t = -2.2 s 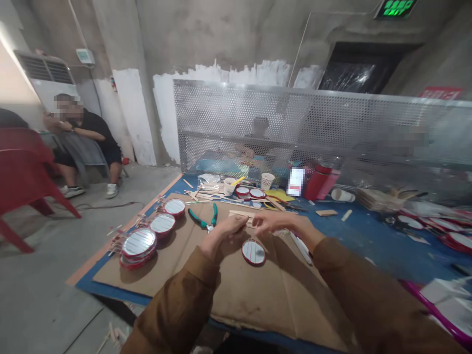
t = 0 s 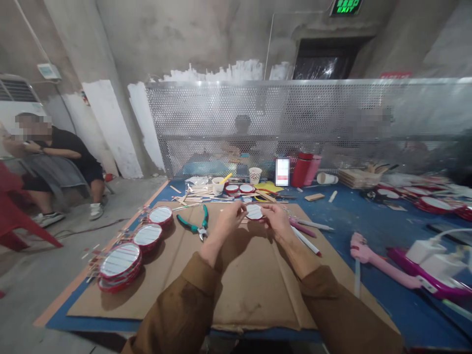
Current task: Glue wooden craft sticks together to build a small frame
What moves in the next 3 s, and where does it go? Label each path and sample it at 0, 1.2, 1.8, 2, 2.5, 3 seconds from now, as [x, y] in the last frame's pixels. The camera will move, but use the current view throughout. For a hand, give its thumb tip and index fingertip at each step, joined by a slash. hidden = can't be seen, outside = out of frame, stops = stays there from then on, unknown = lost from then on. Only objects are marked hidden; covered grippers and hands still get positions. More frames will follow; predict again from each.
small red-rimmed round disc with white face: [254, 211] [257, 206] [261, 205] [260, 207] [261, 210] [246, 222]
left hand: [246, 212]/[245, 212] [251, 214]/[251, 216] [248, 215]/[251, 217] [247, 213]/[251, 215] [250, 214]/[252, 216] [211, 190]/[212, 190]
right hand: [259, 208]/[259, 207] [264, 207]/[264, 203] [268, 207]/[267, 202] [268, 208]/[267, 203] [267, 209]/[266, 204] [254, 217]/[253, 215]

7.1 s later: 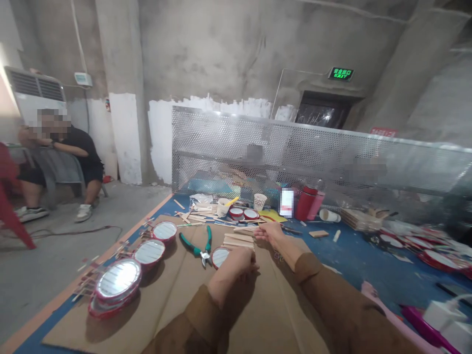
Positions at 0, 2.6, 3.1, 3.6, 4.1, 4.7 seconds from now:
wooden craft stick: hidden hidden hidden hidden [256, 255] [264, 264]
right hand: [256, 223]/[258, 225] [254, 202]/[253, 203] [241, 242]/[239, 241] [247, 241]/[247, 243] [252, 235]/[257, 241] [270, 243]/[273, 252]

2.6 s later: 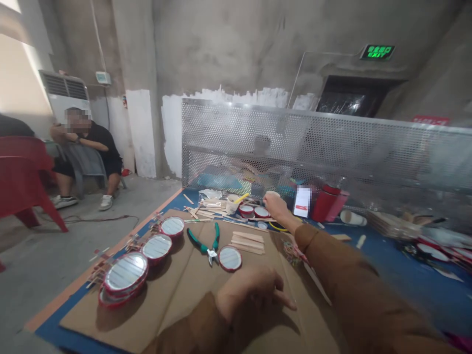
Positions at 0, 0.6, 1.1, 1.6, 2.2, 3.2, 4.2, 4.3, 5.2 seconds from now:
wooden craft stick: hidden hidden hidden [266, 258] [276, 269] [264, 276] [264, 276] [264, 277] [265, 273]
white pen-shaped tool: hidden hidden hidden hidden hidden [325, 291] [315, 277] [314, 276] [297, 275]
right hand: [265, 200]/[265, 202] [250, 242]/[249, 241] [257, 241]/[257, 243] [262, 236]/[268, 243] [283, 247]/[286, 256] [267, 260]/[272, 271] [304, 265]/[302, 262] [304, 264]/[303, 262] [286, 256]/[278, 245]

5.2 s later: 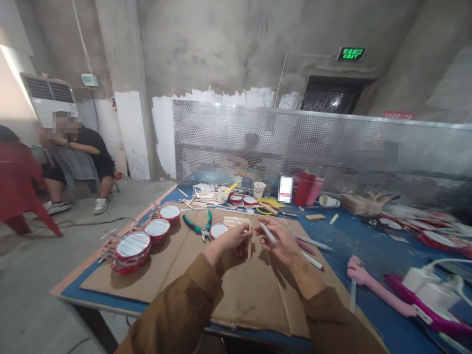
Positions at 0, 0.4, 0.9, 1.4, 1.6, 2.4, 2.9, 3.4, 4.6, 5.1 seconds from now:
right hand: [264, 225]/[259, 220] [261, 220]/[261, 225] [256, 221]/[256, 227] [256, 222]/[256, 227] [258, 221]/[257, 226] [257, 221]/[257, 226] [255, 221]/[255, 226] stops

